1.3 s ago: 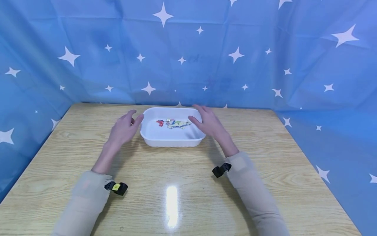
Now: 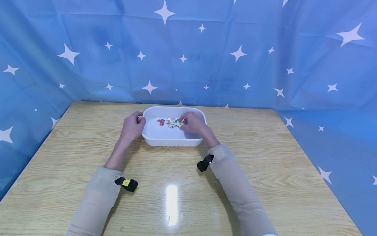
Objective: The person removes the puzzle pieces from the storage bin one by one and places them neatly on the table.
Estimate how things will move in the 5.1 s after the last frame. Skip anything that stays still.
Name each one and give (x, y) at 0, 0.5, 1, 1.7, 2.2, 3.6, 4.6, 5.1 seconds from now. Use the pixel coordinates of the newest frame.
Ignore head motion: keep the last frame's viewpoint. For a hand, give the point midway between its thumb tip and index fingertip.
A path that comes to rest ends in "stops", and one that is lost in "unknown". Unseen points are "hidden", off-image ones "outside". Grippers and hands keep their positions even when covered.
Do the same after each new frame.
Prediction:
large yellow and blue puzzle piece: (178, 123) (179, 122) (180, 115) (196, 105) (210, 106) (213, 122) stops
right hand: (185, 125) (183, 122) (183, 115) (202, 107) (217, 109) (221, 122) (218, 113) (205, 113)

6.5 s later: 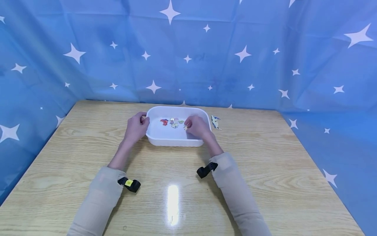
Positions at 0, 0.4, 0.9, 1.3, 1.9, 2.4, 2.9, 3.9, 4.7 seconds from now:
small yellow and white puzzle piece: (186, 128) (186, 129) (183, 123) (189, 115) (206, 110) (223, 116) (224, 122) hidden (223, 124)
right hand: (191, 128) (190, 129) (189, 122) (193, 114) (212, 110) (230, 117) (231, 123) (224, 113) (195, 118)

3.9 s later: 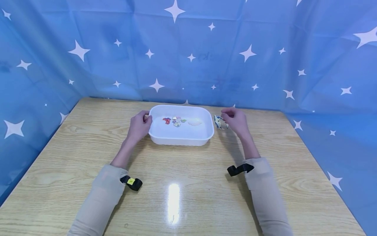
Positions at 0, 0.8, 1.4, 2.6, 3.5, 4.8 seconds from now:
curved purple puzzle piece with cream back: (195, 122) (195, 122) (195, 122) (184, 120) (208, 106) (232, 123)
right hand: (227, 113) (198, 117) (197, 122) (189, 122) (214, 110) (240, 124)

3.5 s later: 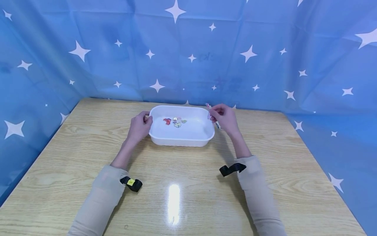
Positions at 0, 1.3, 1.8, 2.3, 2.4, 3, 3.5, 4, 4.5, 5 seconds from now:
curved purple puzzle piece with cream back: (209, 107) (233, 124) stops
right hand: (215, 110) (241, 125) (241, 120) (229, 113) (225, 112) (202, 113) (186, 120) (182, 127) (182, 130) (183, 124)

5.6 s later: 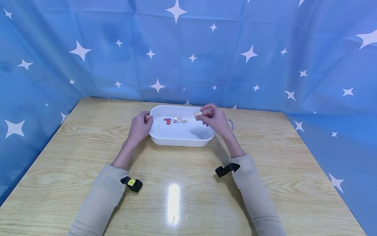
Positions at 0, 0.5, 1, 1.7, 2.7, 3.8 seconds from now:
small white and yellow patterned puzzle piece: (198, 114) (222, 110) (238, 119) (239, 126) hidden (239, 125)
right hand: (203, 114) (227, 108) (244, 118) (247, 123) (227, 113) (190, 119)

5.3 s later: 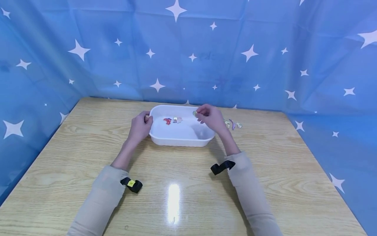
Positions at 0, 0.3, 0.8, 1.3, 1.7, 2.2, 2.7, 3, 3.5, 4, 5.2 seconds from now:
small green puzzle piece: (195, 113) (209, 112) (235, 117) (246, 126) stops
right hand: (201, 113) (215, 112) (240, 116) (253, 126) (253, 127) (253, 123) (239, 117) (229, 114) (207, 113) (185, 117) (171, 124)

